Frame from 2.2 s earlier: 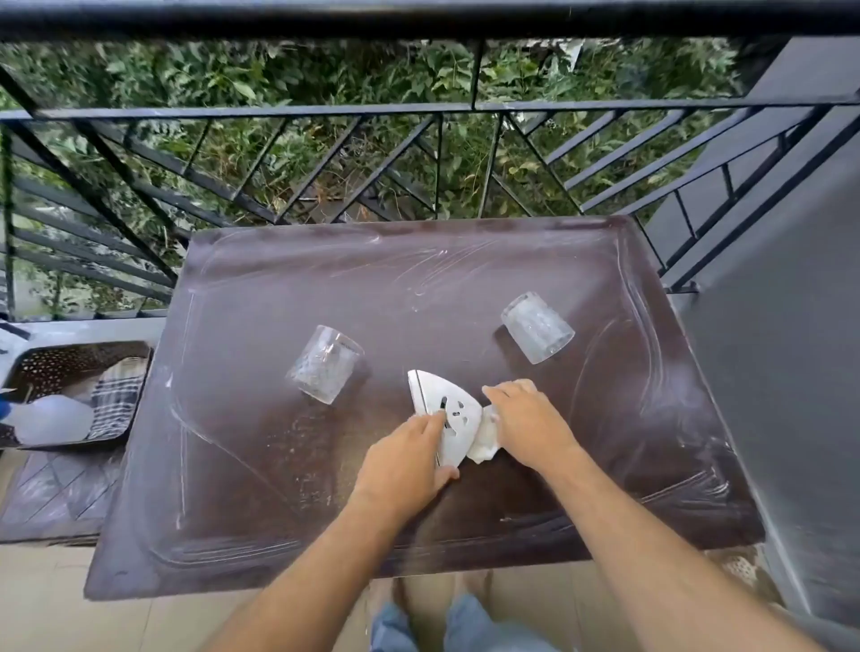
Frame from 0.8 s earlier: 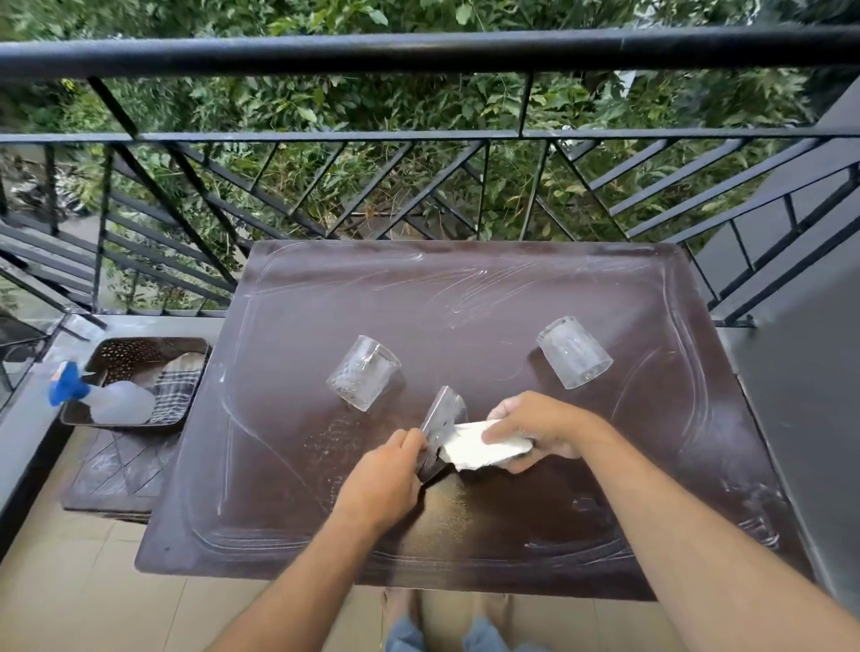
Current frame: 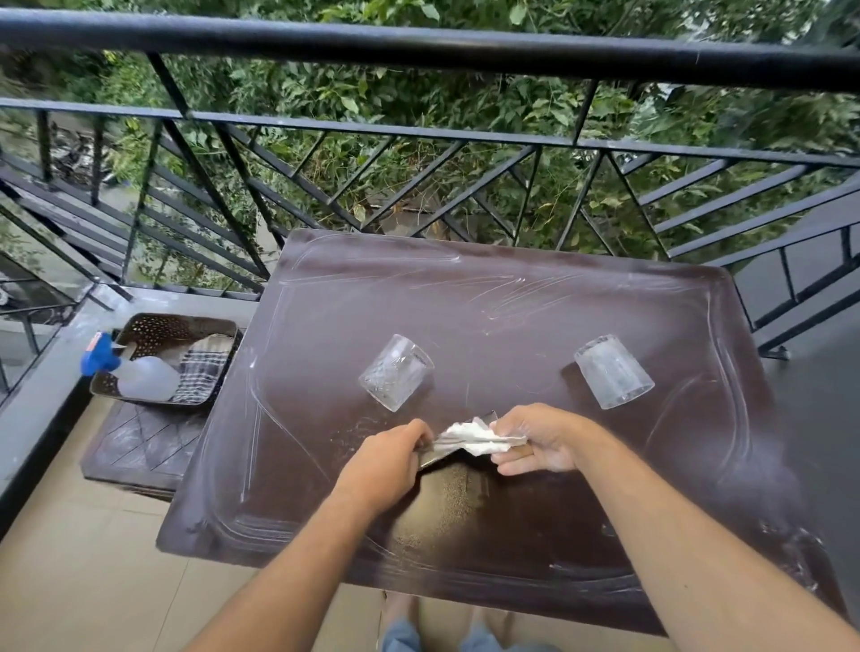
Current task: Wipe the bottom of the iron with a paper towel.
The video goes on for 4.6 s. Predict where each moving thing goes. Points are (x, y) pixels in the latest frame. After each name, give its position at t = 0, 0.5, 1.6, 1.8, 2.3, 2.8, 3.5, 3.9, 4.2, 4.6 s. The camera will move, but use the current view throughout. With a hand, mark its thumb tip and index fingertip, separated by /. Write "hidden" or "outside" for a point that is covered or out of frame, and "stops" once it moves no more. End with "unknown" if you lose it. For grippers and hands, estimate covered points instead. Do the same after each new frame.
metal napkin holder (iron-shaped): (438, 450) (457, 437) (462, 439) (468, 437) (464, 439) (470, 434) (459, 439) (417, 428) (326, 420) (249, 395)
white paper napkins: (473, 438) (469, 429) (464, 430) (468, 430) (464, 433) (475, 425) (459, 433) (417, 422) (326, 416) (250, 391)
left hand: (406, 453)/(426, 443) (474, 455)/(470, 403) (450, 434)/(458, 412) (451, 439)/(457, 421) (442, 456)/(457, 436) (452, 457)/(456, 423) (424, 458)/(429, 432) (378, 445)/(388, 416) (284, 436)/(301, 409) (213, 402)/(236, 381)
right hand: (492, 437)/(486, 439) (467, 422)/(463, 425) (486, 428)/(475, 430) (488, 422)/(476, 426) (504, 421)/(472, 430) (512, 419)/(481, 414) (488, 445)/(482, 428) (450, 436)/(431, 414) (358, 432)/(343, 410) (264, 418)/(265, 400)

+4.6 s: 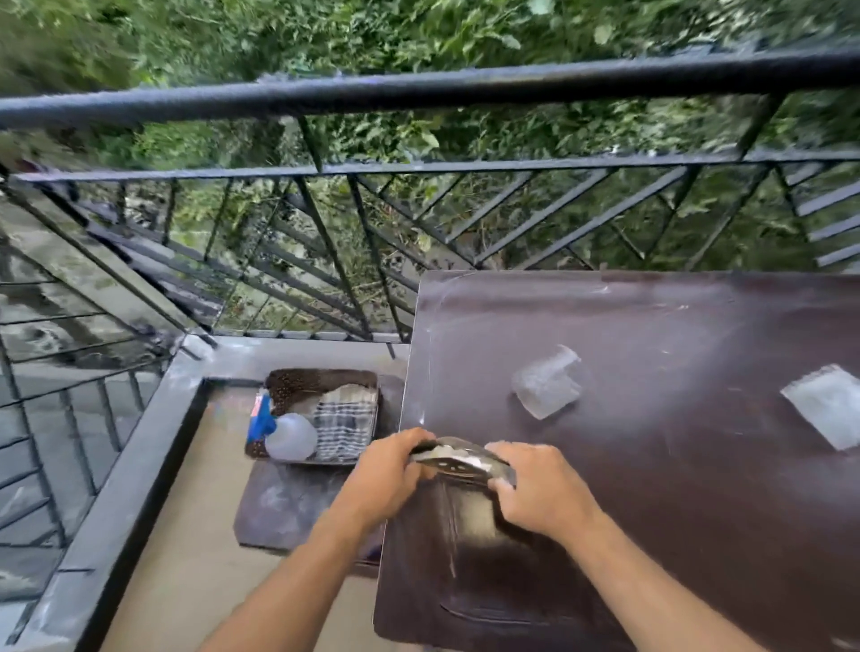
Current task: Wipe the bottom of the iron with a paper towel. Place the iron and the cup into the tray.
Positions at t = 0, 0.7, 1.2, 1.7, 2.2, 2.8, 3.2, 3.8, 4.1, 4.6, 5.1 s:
metal napkin holder (iron-shaped): (462, 461) (456, 392) (449, 395) (447, 407) (468, 406) (459, 411) (362, 447) (289, 497) (301, 491) stops
white paper napkins: (462, 457) (455, 385) (448, 388) (446, 400) (467, 400) (459, 405) (360, 443) (288, 494) (301, 489) stops
clear drinking glass: (547, 383) (547, 383) (547, 383) (518, 353) (544, 363) (549, 368) stops
left hand: (423, 470)/(437, 445) (419, 400)/(422, 378) (414, 406)/(417, 383) (415, 418)/(418, 395) (436, 418)/(439, 395) (431, 424)/(437, 404) (335, 458)/(347, 434) (252, 511)/(276, 485) (270, 500)/(290, 479) (276, 491)/(291, 474) (263, 510)/(250, 474)
right hand: (493, 488)/(482, 467) (482, 349)/(488, 338) (486, 346)/(503, 322) (513, 343)/(523, 328) (557, 349)/(563, 341) (479, 418)/(490, 381) (391, 462)/(382, 431) (314, 512)/(311, 485) (326, 508)/(324, 485) (325, 496)/(325, 476) (316, 499)/(328, 471)

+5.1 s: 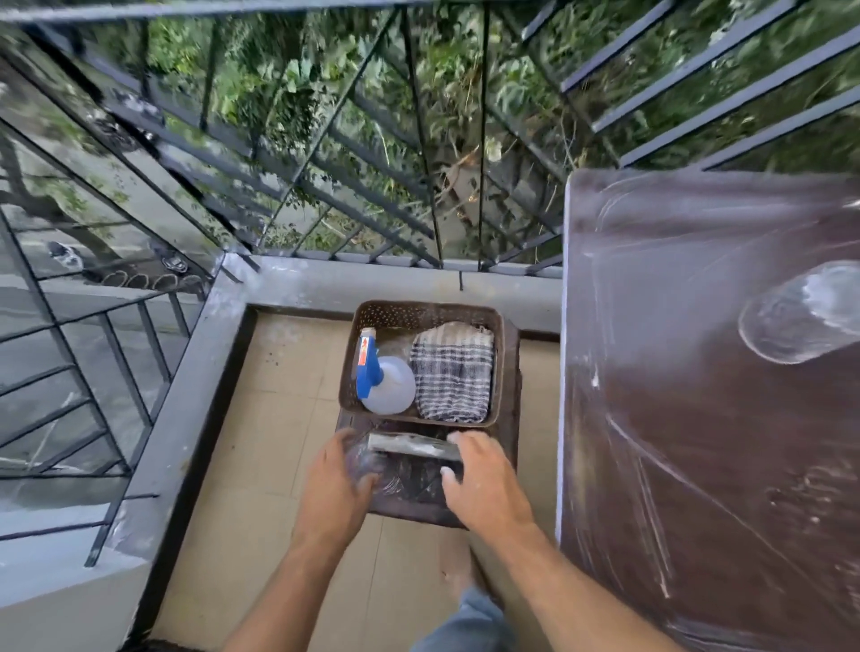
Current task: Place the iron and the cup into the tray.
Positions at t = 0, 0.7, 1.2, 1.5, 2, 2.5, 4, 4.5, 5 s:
clear drinking glass: (804, 313) (804, 313) (804, 313) (804, 313) (823, 311) (830, 309) (785, 318) (425, 397) (350, 475)
clear ribbed drinking glass: outside outside outside outside outside outside outside (572, 341) (502, 432)
left hand: (375, 476)/(352, 431) (612, 411)/(586, 346) outside/(806, 284) outside/(838, 249) outside outside outside/(813, 277) (483, 436)/(414, 364) (383, 505)/(339, 452)
right hand: (443, 468)/(451, 432) (741, 361)/(722, 332) outside outside outside outside outside (528, 379)/(598, 311) (458, 456)/(510, 410)

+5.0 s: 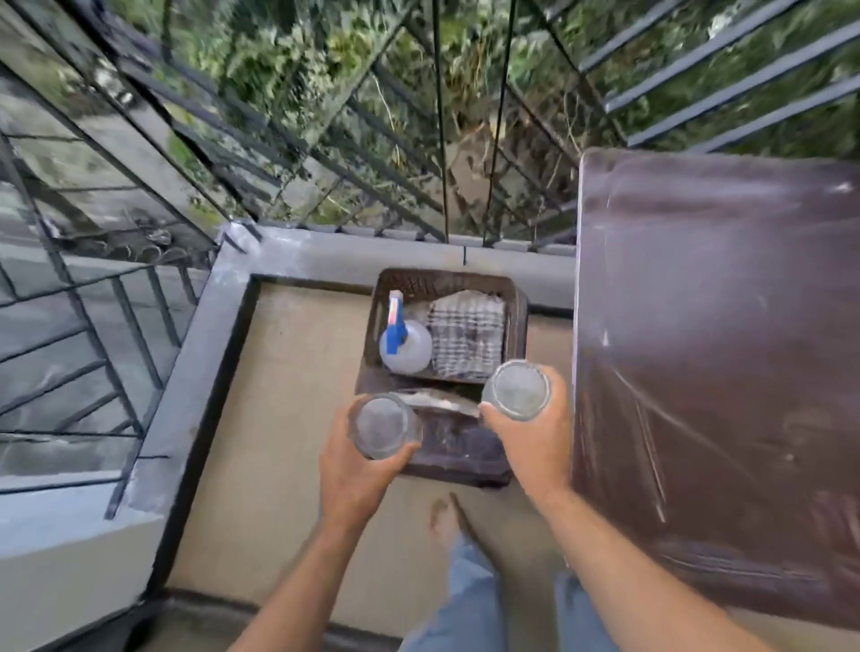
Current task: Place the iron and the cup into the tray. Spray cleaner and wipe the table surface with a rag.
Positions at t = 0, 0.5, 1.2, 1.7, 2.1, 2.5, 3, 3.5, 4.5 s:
clear drinking glass: (383, 426) (396, 435) (402, 429) (405, 426) (405, 426) (405, 426) (405, 426) (405, 426) hidden
clear ribbed drinking glass: (517, 391) (483, 449) (463, 433) (464, 431) (464, 431) (464, 431) (464, 431) (464, 431) hidden
spray bottle with blue nozzle: (402, 341) (402, 341) (402, 341) (402, 341) (406, 348) (402, 339) (468, 337) (758, 377) outside
checkered rag: (466, 335) (466, 335) (466, 335) (466, 335) (466, 335) (467, 314) (573, 300) outside outside
left hand: (415, 450)/(375, 405) (425, 458)/(386, 413) (427, 451)/(390, 404) (402, 391)/(366, 354) (425, 342)/(400, 309) (418, 325)/(408, 307) (502, 307)/(494, 301) outside/(859, 319) outside
right hand: (481, 409)/(528, 370) (450, 465)/(495, 427) (437, 457)/(475, 410) (473, 357)/(475, 341) (434, 375)/(454, 319) (473, 339)/(463, 311) (595, 250)/(544, 278) outside/(853, 321) outside

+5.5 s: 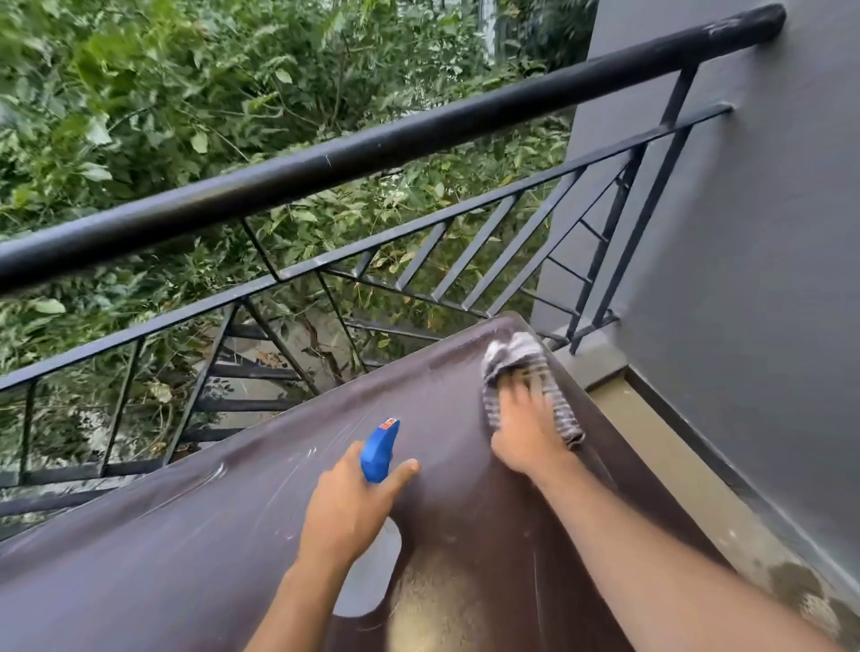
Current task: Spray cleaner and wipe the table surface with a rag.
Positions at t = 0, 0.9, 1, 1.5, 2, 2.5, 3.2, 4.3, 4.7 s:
spray bottle with blue nozzle: (368, 531) (344, 536) (326, 541) (313, 547) (241, 614) (206, 622) outside outside outside
checkered rag: (528, 390) (502, 370) (477, 385) (450, 405) (436, 421) (317, 516) (257, 553) (191, 543) (152, 573)
left hand: (413, 459)/(386, 469) (373, 455)/(357, 490) (353, 455)/(336, 484) (350, 490)/(316, 475) (276, 518)/(263, 546) (239, 525)/(218, 547) (121, 585)/(113, 617) outside outside
right hand: (494, 429)/(505, 372) (475, 369)/(485, 335) (446, 386)/(454, 349) (421, 405)/(426, 371) (410, 412)/(416, 379) (281, 531)/(273, 494) (231, 566)/(227, 524) (170, 541)/(171, 500) (129, 582)/(142, 531)

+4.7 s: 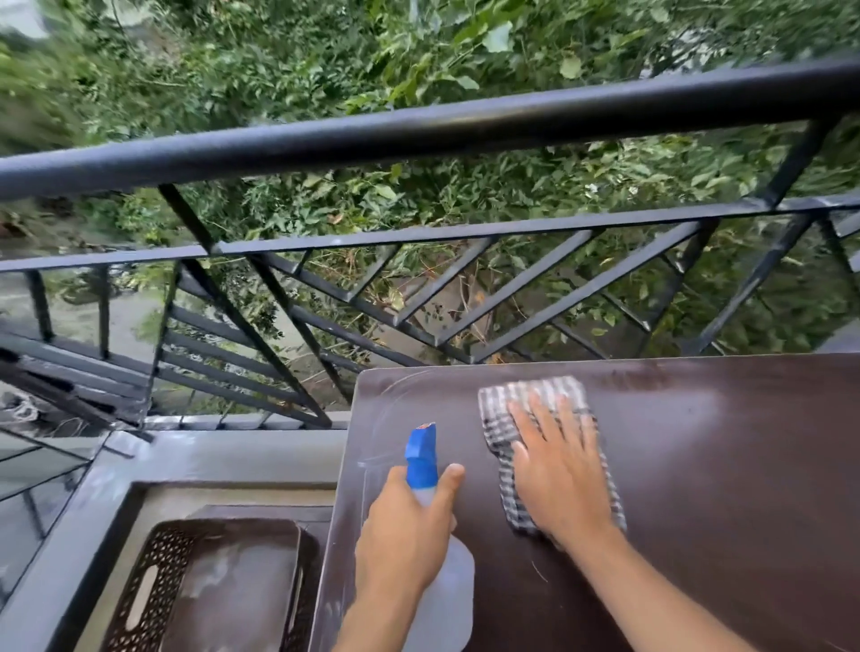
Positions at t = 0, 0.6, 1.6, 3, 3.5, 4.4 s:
spray bottle with blue nozzle: (433, 558) (409, 550) (362, 600) outside outside outside
checkered rag: (548, 454) (490, 406) (405, 444) (431, 504) (449, 585) (415, 609)
left hand: (451, 459)/(434, 487) (438, 459)/(404, 480) (377, 500)/(351, 511) outside outside outside
right hand: (525, 451)/(523, 410) (463, 395)/(466, 362) (387, 459)/(366, 427) (402, 507)/(390, 465) (418, 591)/(395, 543) (380, 612)/(364, 557)

